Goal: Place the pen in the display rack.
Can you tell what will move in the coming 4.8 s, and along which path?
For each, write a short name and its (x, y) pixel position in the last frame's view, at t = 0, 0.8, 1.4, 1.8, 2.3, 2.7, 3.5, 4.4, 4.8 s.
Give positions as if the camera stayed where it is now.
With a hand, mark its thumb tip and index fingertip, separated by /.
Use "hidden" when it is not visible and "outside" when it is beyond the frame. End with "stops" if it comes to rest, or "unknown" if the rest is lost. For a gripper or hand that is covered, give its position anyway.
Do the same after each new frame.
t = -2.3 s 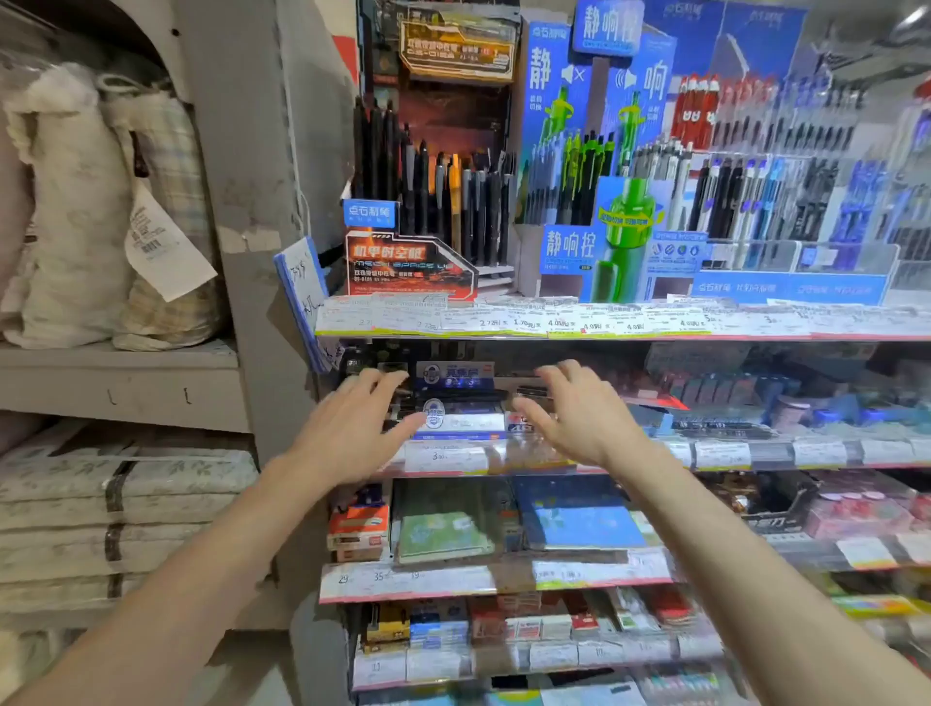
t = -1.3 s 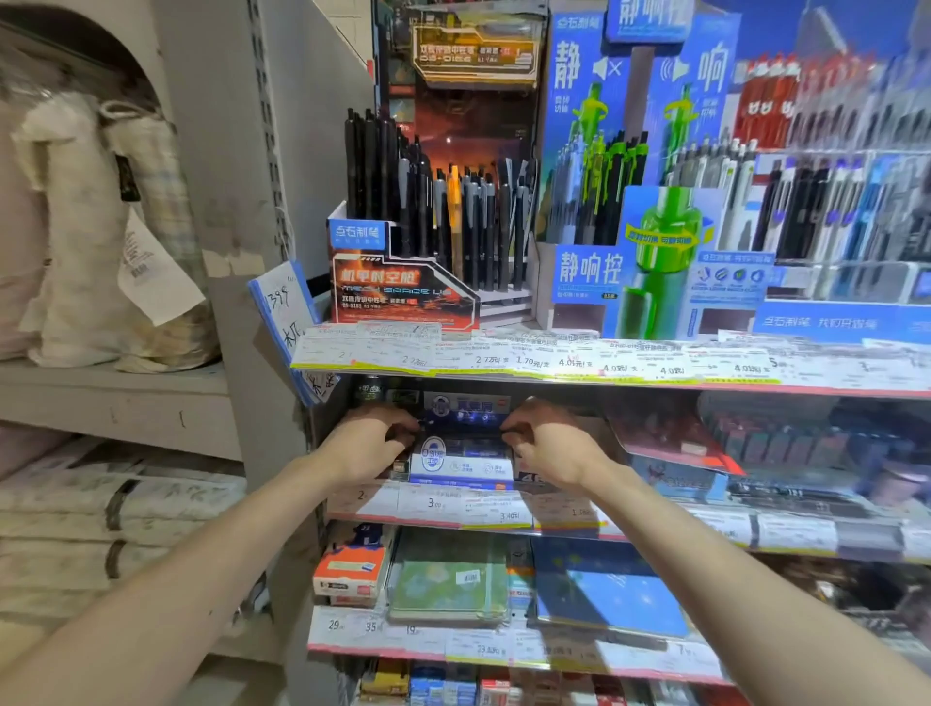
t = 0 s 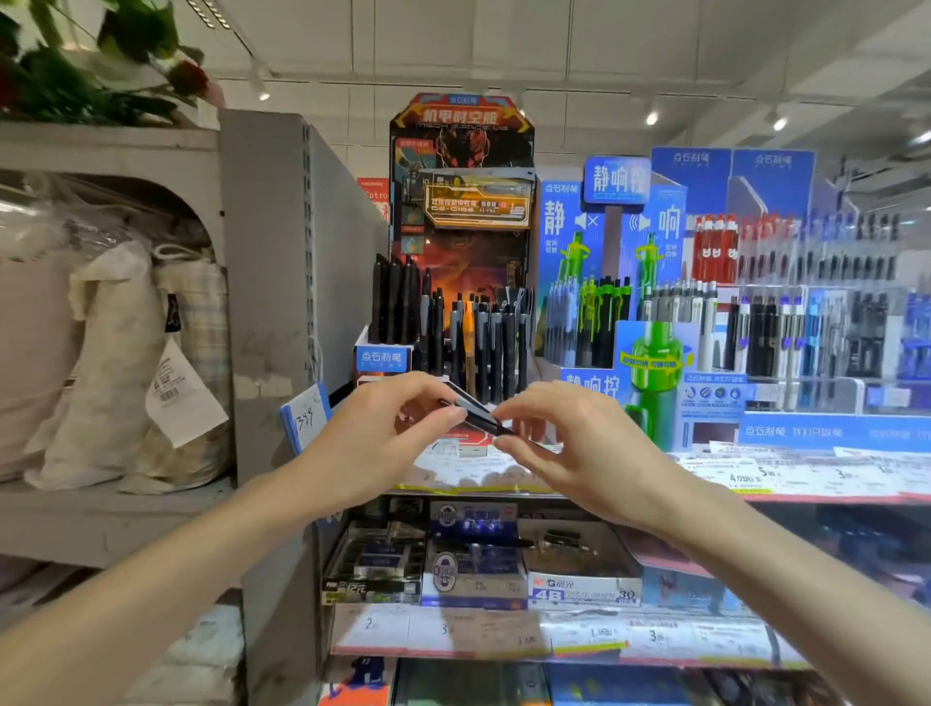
black pen: (482, 421) (497, 351) (490, 360) (487, 359) hidden hidden hidden hidden hidden
black pen: (480, 540) (480, 540) (480, 540) (480, 540) (480, 540) (480, 540) (465, 543) (517, 536) (518, 439)
left hand: (462, 410)/(467, 407) (459, 415)/(468, 376) (455, 415)/(466, 375) (453, 413)/(462, 376) (418, 489)/(426, 462) (420, 597)/(422, 578) (419, 572)/(419, 555) (467, 546)/(463, 538) (472, 423)/(470, 415)
right hand: (497, 436)/(492, 418) (485, 328)/(493, 327) (492, 360)/(496, 367) (492, 362)/(496, 367) (521, 461)/(524, 441) (573, 600)/(573, 593) (513, 545)/(501, 540) (556, 538)/(542, 522) (510, 446)/(502, 432)

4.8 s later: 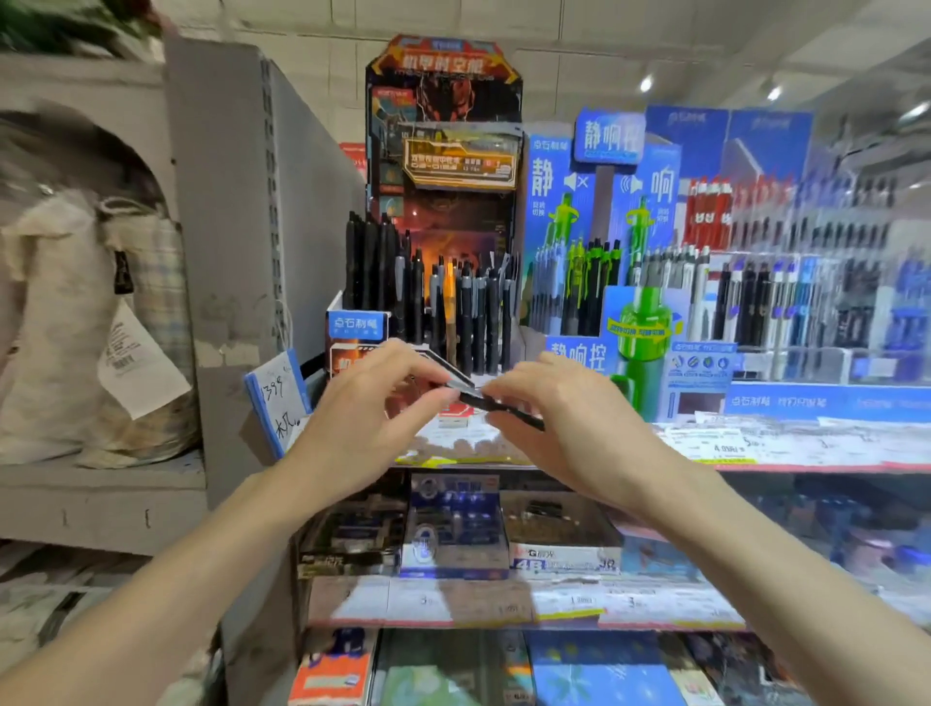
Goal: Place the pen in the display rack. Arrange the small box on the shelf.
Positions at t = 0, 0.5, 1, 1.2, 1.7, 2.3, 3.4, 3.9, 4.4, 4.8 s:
black pen: (498, 408) (493, 326) (473, 330) (468, 334) (466, 328) hidden hidden hidden hidden hidden
small blue and white eraser box: hidden hidden hidden hidden hidden hidden (357, 539) (347, 541) (353, 524) (458, 507)
left hand: (450, 392)/(448, 383) (437, 384)/(439, 343) (435, 382)/(437, 345) (437, 382)/(437, 346) (435, 381)/(435, 347) (354, 488)/(357, 462) (328, 572)/(326, 541) (322, 565)/(325, 546) (325, 566)/(325, 544) (350, 565)/(346, 545)
right hand: (490, 415)/(483, 401) (483, 306)/(493, 301) (463, 307)/(472, 304) (462, 324)/(469, 331) (464, 331)/(473, 338) (500, 472)/(509, 446) (428, 534)/(430, 518) (363, 539)/(367, 532) (369, 526)/(367, 516) (475, 510)/(468, 502)

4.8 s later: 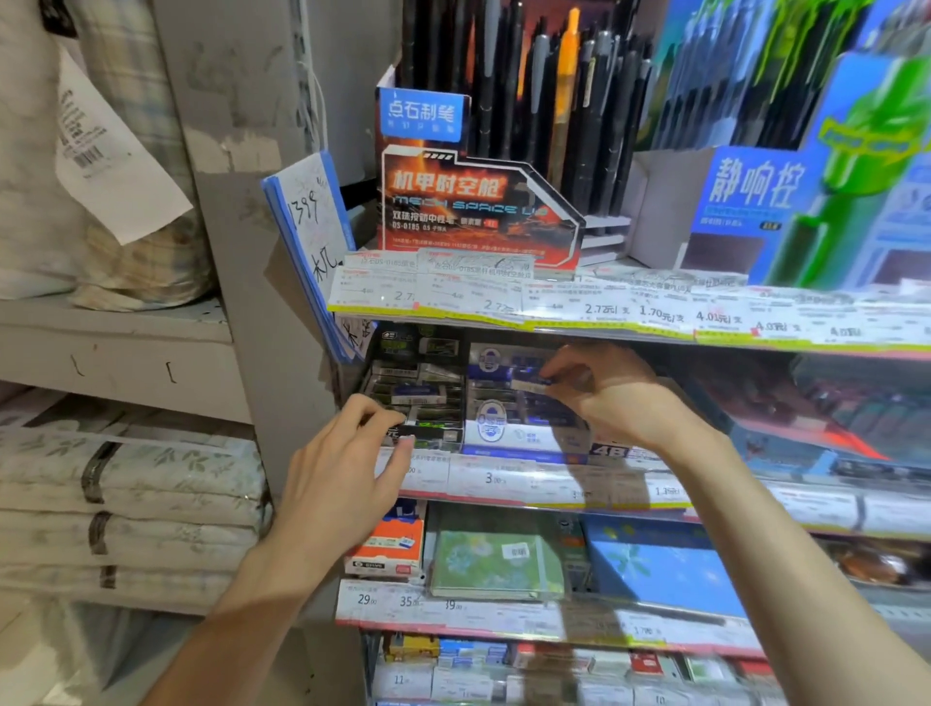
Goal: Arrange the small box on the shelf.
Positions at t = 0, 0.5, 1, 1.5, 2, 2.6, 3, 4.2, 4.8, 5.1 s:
small blue and white eraser box: (532, 384) (541, 397) (545, 417) hidden hidden hidden hidden hidden hidden hidden
small blue and white eraser box: (417, 395) (417, 395) (417, 395) (417, 395) (412, 396) (534, 379) (544, 396) hidden hidden hidden
small black eraser box: hidden hidden hidden hidden hidden hidden hidden (514, 400) (438, 407) (427, 418)
right hand: (551, 389)/(542, 379) (561, 393)/(549, 388) (570, 404)/(550, 409) (499, 372)/(484, 369) (436, 394)/(421, 393) (560, 381)/(541, 377) (567, 391)/(549, 394) (512, 400)/(491, 395) (452, 403)/(440, 394) (441, 411)/(430, 409)

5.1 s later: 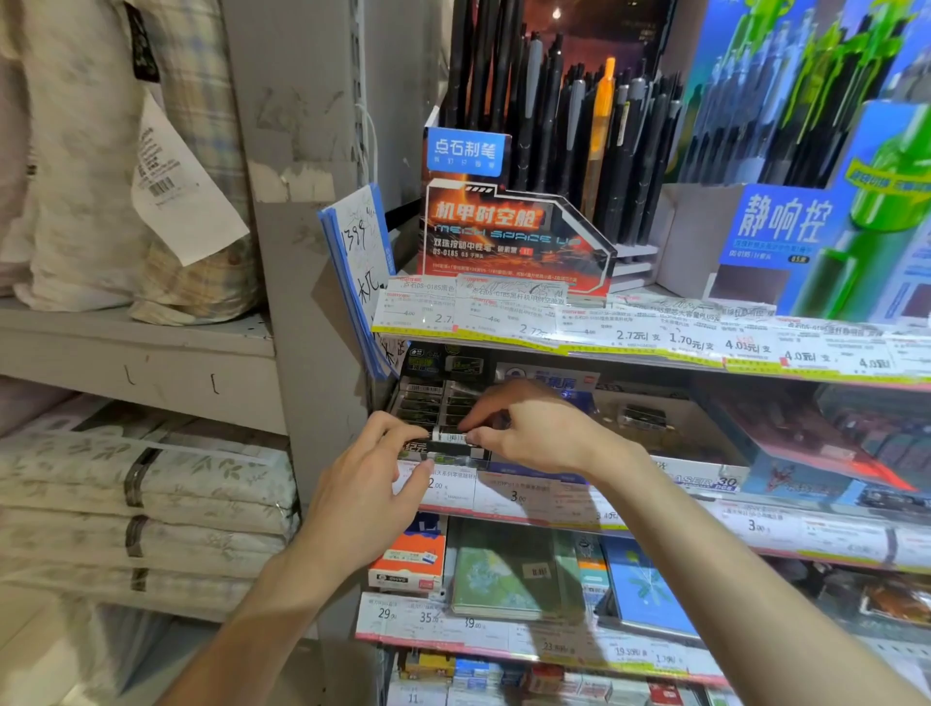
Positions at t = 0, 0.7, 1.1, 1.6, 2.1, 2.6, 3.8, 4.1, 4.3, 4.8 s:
small black eraser box: hidden hidden (532, 405) (498, 388) (459, 432) (464, 429) (467, 429) hidden hidden hidden
small black eraser box: hidden hidden hidden hidden hidden hidden (582, 383) (471, 399) (459, 412) (467, 418)
left hand: (434, 455)/(428, 425) (431, 453)/(436, 422) (427, 451)/(434, 419) (425, 451)/(435, 420) (429, 451)/(435, 421) (442, 444)/(442, 429) stops
right hand: (469, 428)/(458, 426) (537, 395)/(520, 388) (532, 407)/(514, 405) (513, 375)/(498, 376) (470, 423)/(454, 425) (469, 426)/(462, 426) (570, 386)/(561, 381) (468, 397)/(465, 395) (456, 406)/(449, 409) (475, 417)/(461, 417)

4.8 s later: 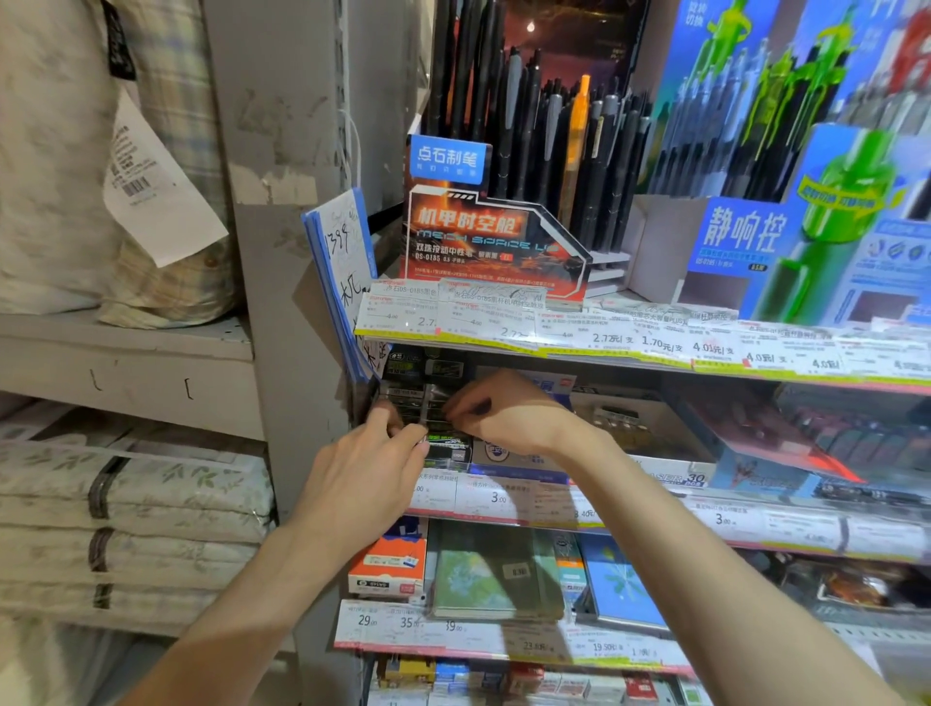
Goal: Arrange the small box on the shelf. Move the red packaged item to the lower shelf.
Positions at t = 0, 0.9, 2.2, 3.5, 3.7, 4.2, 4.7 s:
small black eraser box: (618, 416) (604, 416) (447, 415) hidden hidden hidden hidden
left hand: (424, 440)/(424, 428) (426, 438)/(424, 422) (422, 440)/(425, 419) (484, 628)/(489, 592) (553, 642)/(552, 606) (734, 535)/(725, 514) (735, 434)/(717, 441)
right hand: (456, 419)/(442, 420) (619, 423)/(595, 415) (443, 411)/(437, 413) (612, 667)/(628, 626) (702, 663)/(701, 629) (892, 557)/(874, 546) (827, 451)/(813, 458)

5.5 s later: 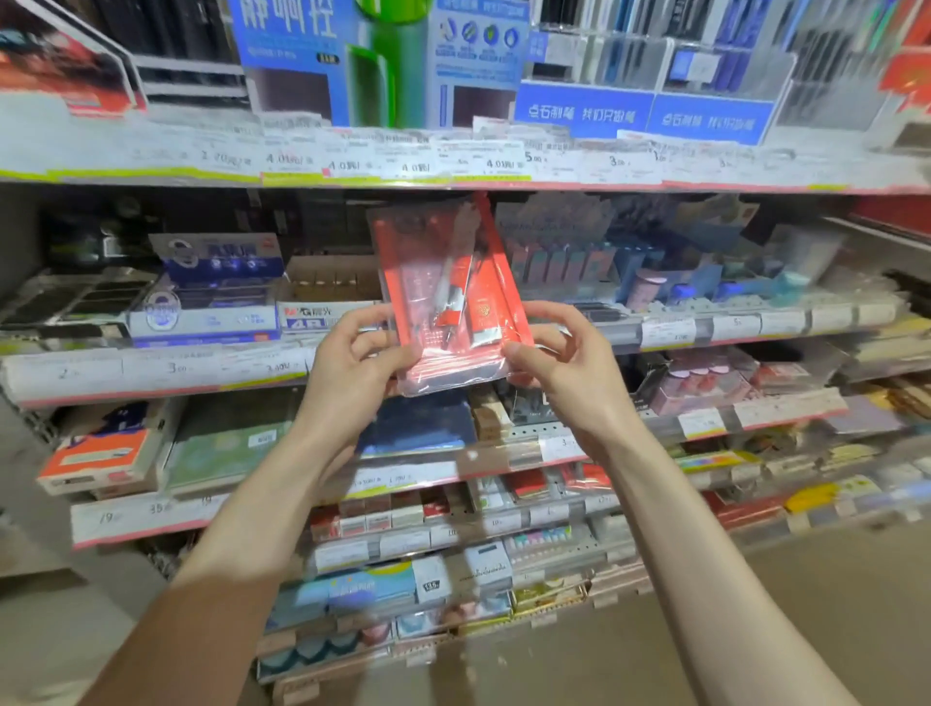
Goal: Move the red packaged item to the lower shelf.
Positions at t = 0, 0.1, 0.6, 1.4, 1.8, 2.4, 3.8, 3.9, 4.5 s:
red packaged stationery set: (449, 296) (462, 313) (584, 446) (593, 569) (594, 497) (588, 472) stops
left hand: (419, 354)/(404, 311) (435, 371)/(417, 333) (575, 523)/(555, 493) (582, 603)/(564, 582) (579, 524)/(563, 491) (579, 484)/(566, 464) (509, 534)/(507, 517) (479, 526)/(473, 508) (231, 497)/(239, 483)
right hand: (508, 349)/(519, 314) (525, 371)/(534, 337) (657, 514)/(645, 471) (641, 633)/(640, 612) (626, 525)/(620, 511) (610, 478)/(608, 466) (591, 530)/(581, 522) (562, 526)/(556, 512) (361, 490)/(363, 475)

